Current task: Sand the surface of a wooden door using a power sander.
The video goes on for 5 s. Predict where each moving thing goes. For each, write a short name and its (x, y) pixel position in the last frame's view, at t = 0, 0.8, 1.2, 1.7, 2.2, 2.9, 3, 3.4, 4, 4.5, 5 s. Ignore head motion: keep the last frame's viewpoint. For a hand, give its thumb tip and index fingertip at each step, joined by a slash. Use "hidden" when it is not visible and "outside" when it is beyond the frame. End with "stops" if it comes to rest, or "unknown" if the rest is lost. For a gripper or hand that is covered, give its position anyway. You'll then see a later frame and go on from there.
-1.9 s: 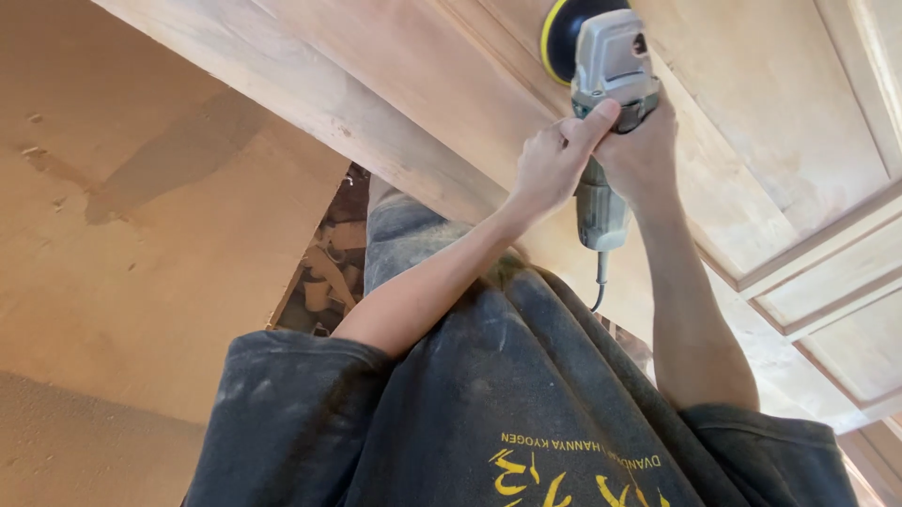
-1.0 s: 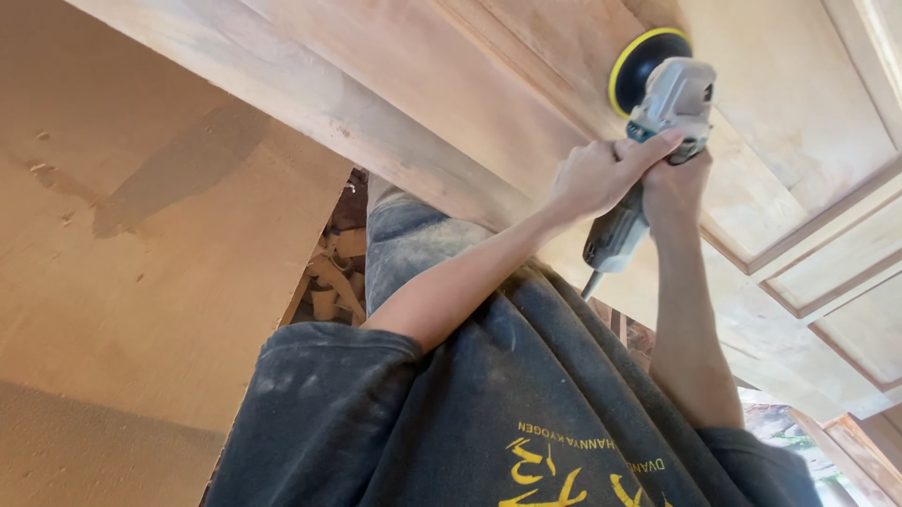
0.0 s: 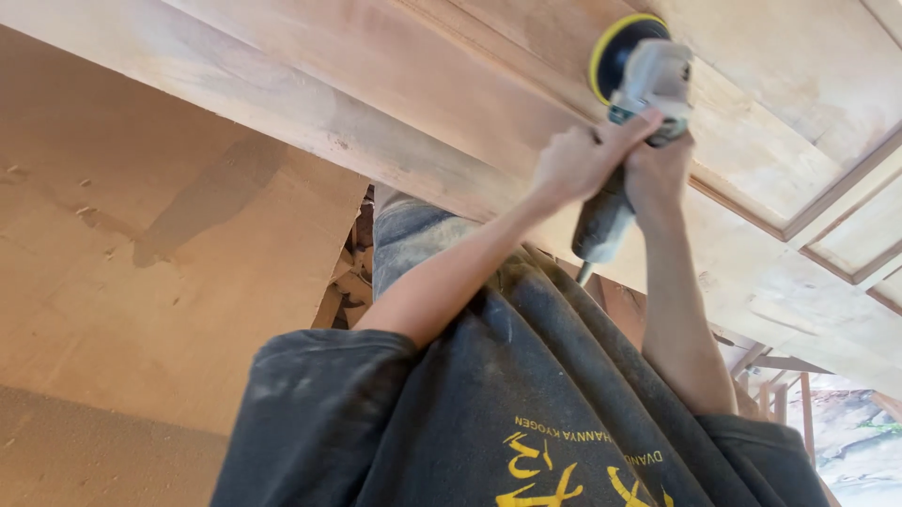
grey-teal power sander with yellow-rimmed disc: (634, 138) (516, 40) (464, 4) (457, 3) outside outside outside outside (671, 47) (726, 172) (730, 193)
left hand: (673, 127)/(622, 164) (499, 11)/(515, 67) outside/(456, 40) outside/(450, 31) outside/(456, 22) outside outside outside outside outside (575, 79)/outside
right hand: (613, 122)/(628, 115) (482, 30)/(522, 20) outside outside outside outside outside outside (654, 11)/(674, 4) (720, 145)/(725, 155) (732, 173)/(731, 174)

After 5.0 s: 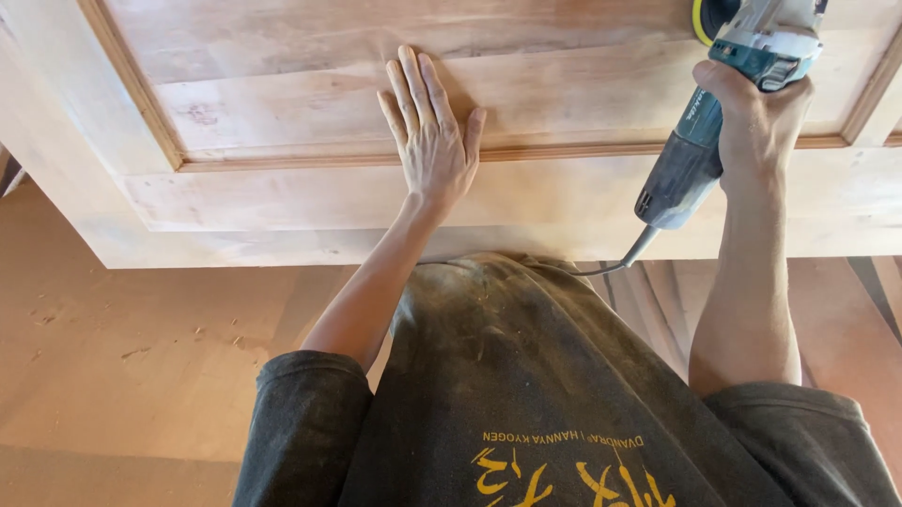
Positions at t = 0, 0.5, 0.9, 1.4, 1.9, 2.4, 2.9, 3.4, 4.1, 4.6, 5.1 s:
grey-teal power sander with yellow-rimmed disc: (733, 87) (644, 107) (770, 78) (795, 66) (808, 78) (801, 84) (700, 137) (818, 149) (640, 141) (608, 132) (787, 111)
left hand: (483, 106)/(423, 62) (508, 110)/(468, 50) (574, 89)/(561, 18) (655, 124)/(655, 69) (887, 46)/(818, 57) (860, 38)/(785, 118) (727, 119)/(683, 148) (882, 131)/(800, 165) (650, 128)/(621, 161) (601, 104)/(576, 128) (819, 80)/(755, 114)
right hand: (709, 69)/(721, 64) (603, 109)/(632, 69) (732, 67)/(758, 42) (777, 31)/(798, 29) (765, 29)/(782, 48) (758, 56)/(788, 47) (664, 134)/(701, 125) (782, 130)/(793, 121) (609, 141)/(641, 121) (591, 141)/(624, 122) (765, 107)/(785, 102)

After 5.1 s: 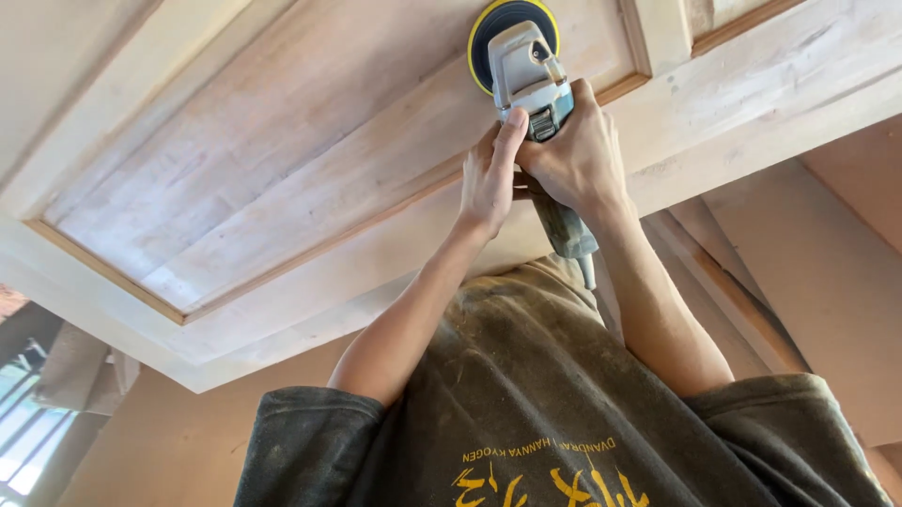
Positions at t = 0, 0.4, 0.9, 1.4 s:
grey-teal power sander with yellow-rimmed disc: (543, 124) (580, 108) (579, 101) (538, 50)
left hand: (526, 104)/(535, 125) (573, 95)/(573, 124) (580, 90)/(573, 130) (511, 38)/(536, 62)
right hand: (508, 139)/(547, 108) (544, 125)/(586, 90) (544, 117)/(585, 95) (498, 60)/(539, 18)

